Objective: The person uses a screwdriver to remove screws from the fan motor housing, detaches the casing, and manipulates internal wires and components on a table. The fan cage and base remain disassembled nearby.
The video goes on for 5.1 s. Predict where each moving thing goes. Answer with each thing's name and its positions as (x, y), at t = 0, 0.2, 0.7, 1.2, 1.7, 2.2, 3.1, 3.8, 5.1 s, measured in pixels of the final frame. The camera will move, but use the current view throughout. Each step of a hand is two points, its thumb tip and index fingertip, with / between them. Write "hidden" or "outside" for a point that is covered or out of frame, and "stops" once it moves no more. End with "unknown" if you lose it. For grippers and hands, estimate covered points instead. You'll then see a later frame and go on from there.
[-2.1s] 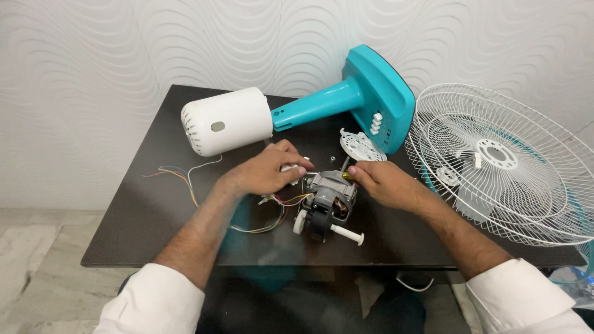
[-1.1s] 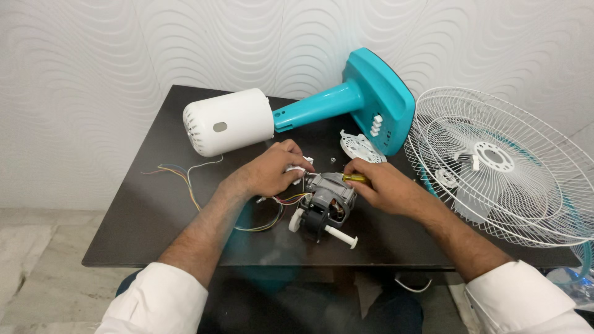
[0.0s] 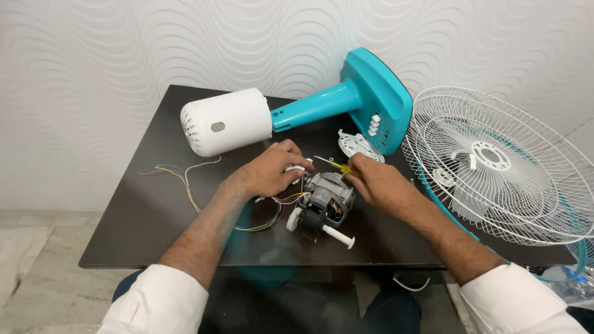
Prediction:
yellow-handled screwdriver: (342, 168) (347, 162) (335, 164) (338, 161) (348, 156) (354, 160) (368, 161) (369, 158) (387, 208)
grey fan motor with wires: (327, 198) (327, 197) (326, 198) (332, 195) (339, 180) (338, 171) (344, 173) (344, 174) (339, 177)
white plastic neck bracket: (297, 169) (297, 168) (296, 169) (287, 168) (291, 171) (285, 166) (256, 169) (244, 161) (244, 161)
left hand: (303, 174)/(313, 170) (303, 174)/(314, 170) (298, 181)/(310, 160) (288, 186)/(298, 163) (298, 193)/(299, 168) (289, 181)/(291, 166) (266, 181)/(273, 150) (305, 183)/(304, 164) (339, 203)/(344, 155)
right hand: (348, 178)/(354, 169) (353, 174)/(358, 164) (322, 186)/(340, 177) (325, 185)/(337, 174) (324, 195)/(364, 166) (326, 189)/(368, 168) (345, 186)/(368, 161) (352, 191)/(372, 169) (382, 207)/(387, 208)

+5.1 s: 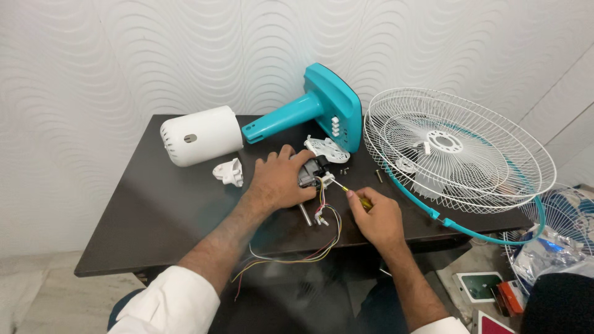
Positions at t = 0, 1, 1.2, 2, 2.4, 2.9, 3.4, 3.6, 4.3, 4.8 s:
yellow-handled screwdriver: (355, 195) (341, 200) (341, 200) (335, 197) (339, 201) (334, 192) (337, 194) (332, 193) (335, 197) (314, 203)
grey fan motor with wires: (309, 173) (297, 172) (295, 172) (297, 173) (295, 173) (295, 171) (294, 171) (294, 172) (298, 174) (289, 171)
left hand: (311, 194)/(311, 154) (307, 189)/(302, 155) (305, 188)/(300, 155) (308, 190)/(300, 157) (306, 189)/(301, 156) (305, 188)/(299, 156) (304, 188)/(299, 156) (304, 189)/(299, 156) (302, 196)/(308, 157) (255, 152)/(255, 140)
right hand: (349, 193)/(356, 195) (336, 197)/(342, 205) (337, 197)/(342, 204) (340, 193)/(344, 212) (333, 203)/(343, 200) (336, 192)/(345, 198) (332, 195)/(342, 195) (333, 192)/(341, 199) (335, 199)/(343, 202) (302, 206)/(302, 193)

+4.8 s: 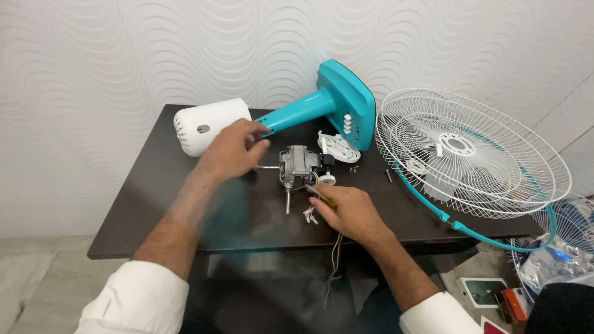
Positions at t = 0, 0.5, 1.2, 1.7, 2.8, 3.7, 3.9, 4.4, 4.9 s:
yellow-handled screwdriver: (324, 199) (311, 192) (319, 193) (323, 193) (317, 201) (316, 195) (324, 193) stops
white plastic neck bracket: (242, 161) (245, 158) (241, 168) (238, 176) (256, 192) (268, 186) (267, 184) (263, 190) (260, 193)
left hand: (267, 145)/(267, 133) (238, 170)/(229, 158) (243, 183)/(243, 155) (242, 197)/(238, 153) (253, 212)/(263, 173) (266, 203)/(276, 165) (264, 202)/(275, 164) (261, 212)/(263, 171) (263, 212)/(265, 175)
right hand: (312, 201)/(312, 188) (305, 194)/(306, 187) (309, 194)/(308, 183) (310, 195)/(306, 188) (310, 203)/(300, 185) (300, 199)/(298, 191) (309, 191)/(307, 185) stops

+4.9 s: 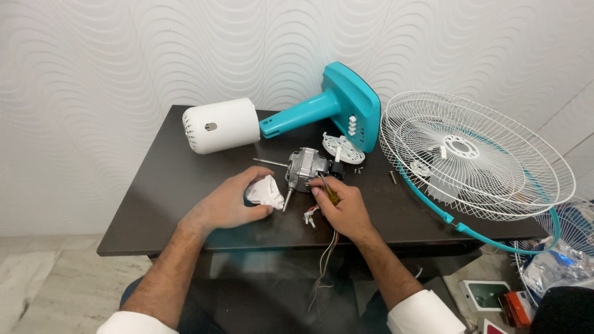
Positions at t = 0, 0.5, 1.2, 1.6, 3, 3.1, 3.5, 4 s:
yellow-handled screwdriver: (330, 192) (331, 192) (358, 178) (382, 139) (331, 157) (332, 158) (339, 163) (366, 157)
grey fan motor with wires: (308, 168) (309, 168) (305, 168) (299, 156) (298, 153) (300, 154) (304, 160) (333, 142)
white plastic neck bracket: (265, 192) (264, 188) (275, 175) (266, 166) (257, 165) (253, 164) (245, 169) (246, 173)
left hand: (268, 211)/(271, 175) (270, 205)/(269, 170) (280, 190)/(278, 159) (271, 179)/(267, 151) (265, 178)/(256, 146) (260, 179)/(252, 147) (253, 180)/(242, 151) (254, 184)/(244, 155)
right hand: (315, 191)/(312, 186) (317, 190)/(310, 185) (343, 181)/(338, 168) (369, 144)/(364, 132) (307, 171)/(313, 147) (308, 170)/(317, 149) (317, 166)/(322, 154) (357, 151)/(352, 146)

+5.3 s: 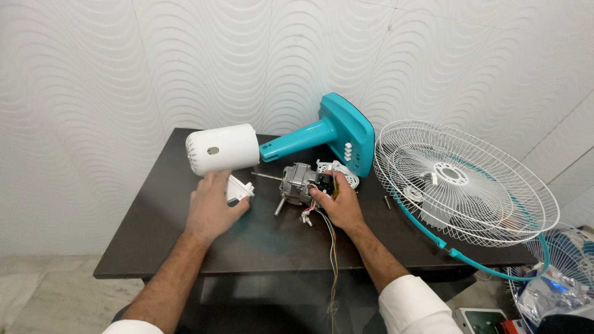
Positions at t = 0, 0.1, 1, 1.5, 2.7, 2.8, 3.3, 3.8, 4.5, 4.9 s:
yellow-handled screwdriver: (335, 187) (334, 186) (314, 197) (303, 197) (372, 149) (371, 151) (373, 156) (377, 167) (379, 186) (377, 188)
grey fan motor with wires: (302, 183) (301, 181) (295, 180) (298, 176) (302, 174) (301, 171) (297, 168) (292, 167) (289, 163) (287, 158)
white plastic neck bracket: (239, 189) (239, 189) (250, 204) (239, 189) (230, 186) stops
teal fan base: (337, 133) (337, 133) (337, 133) (337, 133) (338, 131) (338, 130) (347, 117) (351, 111) (353, 124) (351, 127)
left hand: (246, 202)/(229, 168) (246, 202)/(233, 168) (257, 218)/(253, 188) (242, 203)/(239, 172) (296, 194)/(292, 153) (295, 189)/(291, 149) (286, 182)/(289, 149) (277, 181)/(288, 152) (279, 186)/(304, 173) (278, 175)/(294, 164)
right hand: (312, 191)/(322, 175) (312, 191)/(323, 175) (301, 198)/(307, 185) (295, 196)/(299, 189) (350, 156)/(372, 151) (347, 155)/(366, 148) (353, 145)/(364, 147) (358, 152)/(368, 152) (360, 171)/(371, 170) (358, 173)/(371, 171)

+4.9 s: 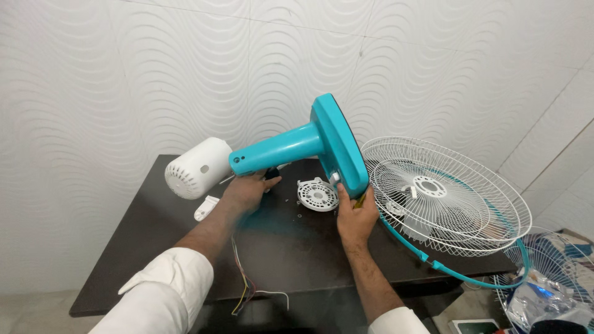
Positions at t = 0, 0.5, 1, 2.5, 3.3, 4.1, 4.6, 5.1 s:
yellow-handled screwdriver: (360, 199) (364, 201) (360, 217) (325, 223) (326, 218) (302, 212) (301, 219) (301, 242)
grey fan motor with wires: (270, 173) (259, 169) (243, 164) stops
teal fan base: (329, 142) (332, 141) (325, 155) (340, 163) (308, 177) (296, 154) (299, 163) (299, 181)
left hand: (263, 190)/(278, 179) (268, 171)/(263, 156) (231, 228)/(233, 210) (319, 184)/(319, 149) (288, 182)/(269, 150) (274, 181)/(263, 169) (276, 189)/(265, 176) (279, 199)/(264, 186)
right hand: (341, 186)/(353, 182) (344, 187)/(355, 183) (339, 202)/(353, 197) (311, 209)/(324, 191) (315, 209)/(307, 208) (296, 215)/(292, 201) (297, 218)/(300, 214) (295, 240)/(297, 235)

